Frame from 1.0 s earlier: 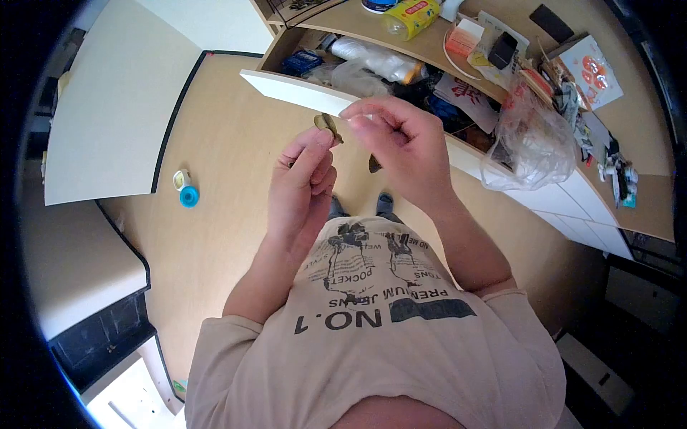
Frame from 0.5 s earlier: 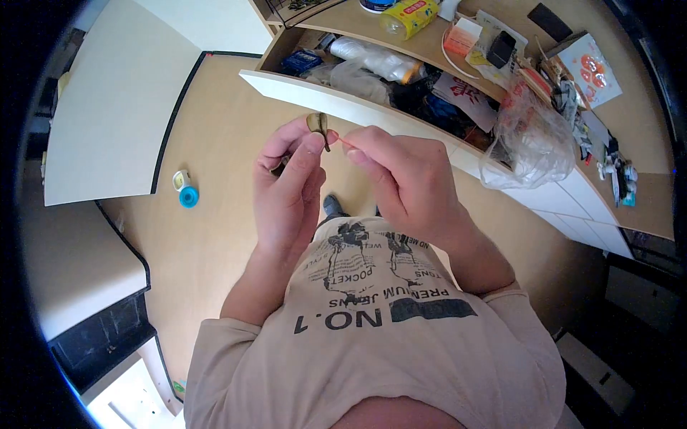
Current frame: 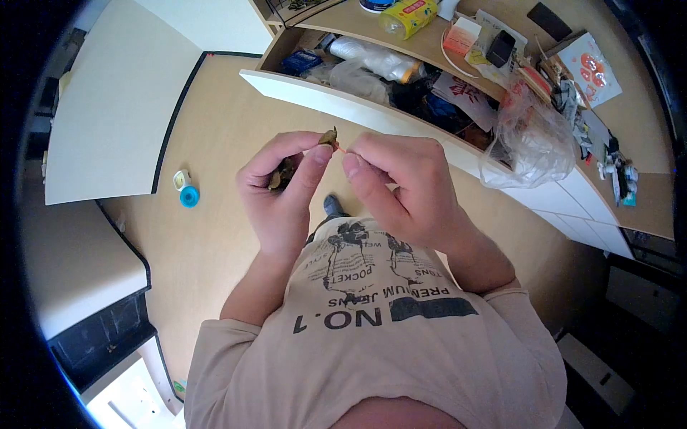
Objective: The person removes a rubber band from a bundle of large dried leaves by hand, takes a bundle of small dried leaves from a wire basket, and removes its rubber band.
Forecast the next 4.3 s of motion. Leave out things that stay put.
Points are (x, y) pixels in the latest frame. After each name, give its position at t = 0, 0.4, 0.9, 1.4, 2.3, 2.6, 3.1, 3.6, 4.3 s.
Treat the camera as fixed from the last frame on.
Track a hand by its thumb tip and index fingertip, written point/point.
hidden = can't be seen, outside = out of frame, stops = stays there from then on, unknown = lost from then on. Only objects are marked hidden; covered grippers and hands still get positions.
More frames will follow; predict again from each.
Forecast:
large dried leaves on a red band: hidden hidden hidden hidden (387, 158) (397, 153) (458, 128) (457, 115) (417, 63)
bunch of small dried leaves: (281, 175) (285, 178) (283, 190) (285, 188) (291, 160) (302, 155) (273, 106) (271, 60) outside
single small dried leaf: (330, 138) (340, 137) (349, 138) (347, 136) (355, 121) hidden hidden hidden hidden
left hand: (322, 152)/(321, 141) (330, 154)/(327, 139) (334, 157)/(332, 140) (339, 152)/(338, 133) (338, 130)/(340, 115) (365, 130)/(363, 124) (395, 82)/(387, 77) (395, 22)/(391, 22) (351, 3)/outside
right hand: (348, 166)/(368, 173) (352, 166)/(371, 174) (350, 167)/(377, 171) (350, 163)/(377, 165) (369, 120)/(372, 111) (381, 121)/(381, 111) (438, 138)/(432, 113) (430, 122)/(424, 111) (431, 101)/(426, 96)

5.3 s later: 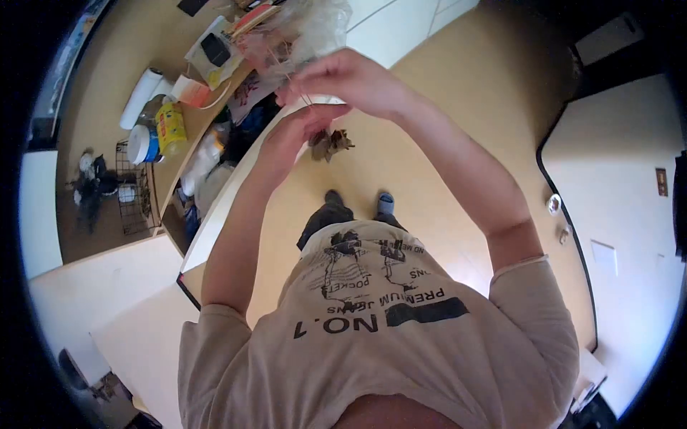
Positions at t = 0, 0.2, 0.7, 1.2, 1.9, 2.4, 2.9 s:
large dried leaves on a red band: (331, 143) (333, 116) (264, 45) (255, 23) outside outside (268, 28)
clear plastic bag with red print: (301, 32) (301, 32) (301, 32) (301, 32) (301, 32) (308, 50) (302, 75)
left hand: (309, 107)/(331, 107) (293, 108)/(311, 96) (288, 85)/(292, 75) (274, 31)/(292, 20) (282, 68)/(290, 65) (368, 120)/(364, 121) (363, 124)/(365, 123)
right hand: (298, 93)/(288, 99) (274, 17)/(258, 31) outside outside outside (282, 3)/(276, 6) outside

